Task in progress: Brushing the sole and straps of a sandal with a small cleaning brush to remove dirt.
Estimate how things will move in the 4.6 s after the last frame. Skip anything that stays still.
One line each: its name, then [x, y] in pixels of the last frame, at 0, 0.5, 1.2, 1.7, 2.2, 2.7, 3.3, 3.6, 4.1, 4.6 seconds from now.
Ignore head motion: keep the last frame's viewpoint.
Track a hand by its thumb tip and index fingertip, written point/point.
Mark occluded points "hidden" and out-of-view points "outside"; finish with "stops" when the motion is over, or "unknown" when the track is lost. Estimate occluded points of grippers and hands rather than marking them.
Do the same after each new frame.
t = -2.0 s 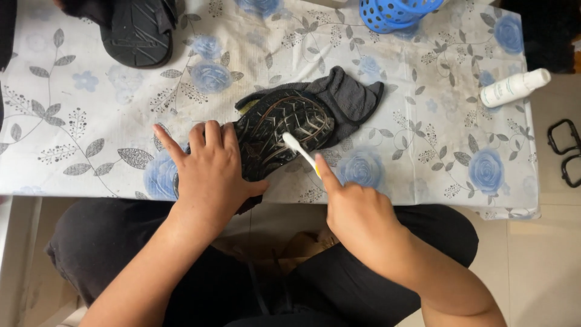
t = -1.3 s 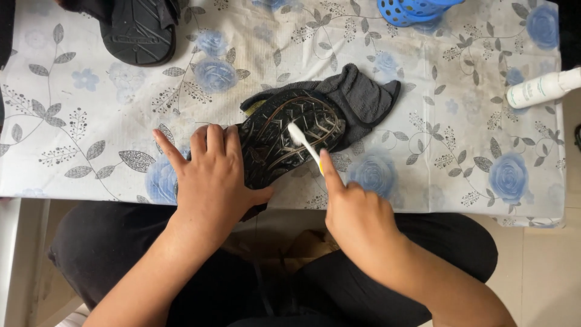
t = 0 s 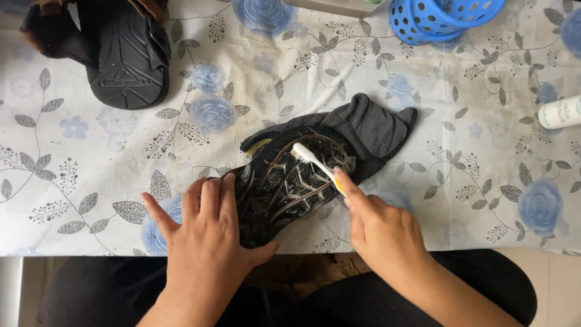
white and yellow toothbrush: [331, 176] [326, 190] [315, 193] [321, 228] [339, 189] [355, 212] [359, 205] [341, 196] [337, 178] [338, 186]
left hand: [275, 250]/[225, 176] [276, 247]/[226, 175] [277, 246]/[227, 175] [276, 249]/[225, 175] [277, 248]/[225, 177] [275, 249]/[226, 174] [276, 246]/[226, 174] [275, 247]/[223, 177] [282, 250]/[229, 182] [281, 250]/[226, 189]
right hand: [356, 208]/[339, 172] [348, 220]/[334, 182] [337, 224]/[324, 188] [355, 267]/[329, 222] [350, 224]/[348, 187] [374, 248]/[361, 210] [384, 244]/[366, 204] [361, 234]/[348, 193] [357, 212]/[343, 175] [353, 216]/[347, 180]

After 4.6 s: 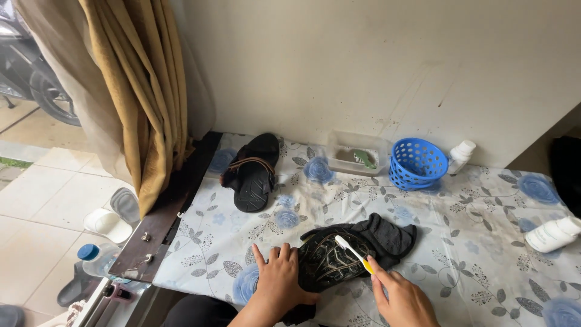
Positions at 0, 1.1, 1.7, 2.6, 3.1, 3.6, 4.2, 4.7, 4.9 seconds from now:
white and yellow toothbrush: [362, 260] [357, 276] [360, 252] [369, 245] [380, 265] [374, 265] [372, 257] [363, 268] [362, 261]
right hand: [374, 281]/[368, 257] [373, 297]/[361, 274] [372, 275]/[365, 257] [380, 265]/[376, 252] [395, 288]/[388, 270] [387, 291]/[383, 271] [384, 281]/[379, 264] [376, 302]/[372, 275] [374, 298]/[370, 265]

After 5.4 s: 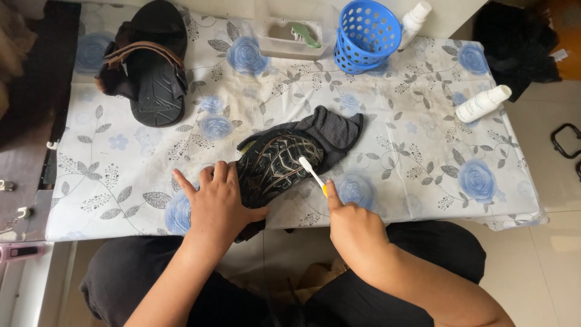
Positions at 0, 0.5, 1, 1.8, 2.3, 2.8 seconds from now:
white and yellow toothbrush: [321, 183] [339, 174] [308, 149] [310, 182] [338, 141] [336, 134]
right hand: [341, 220]/[332, 186] [361, 192]/[344, 175] [323, 167]/[313, 150] [326, 210]/[319, 184] [337, 138]/[353, 148] [335, 130]/[347, 135]

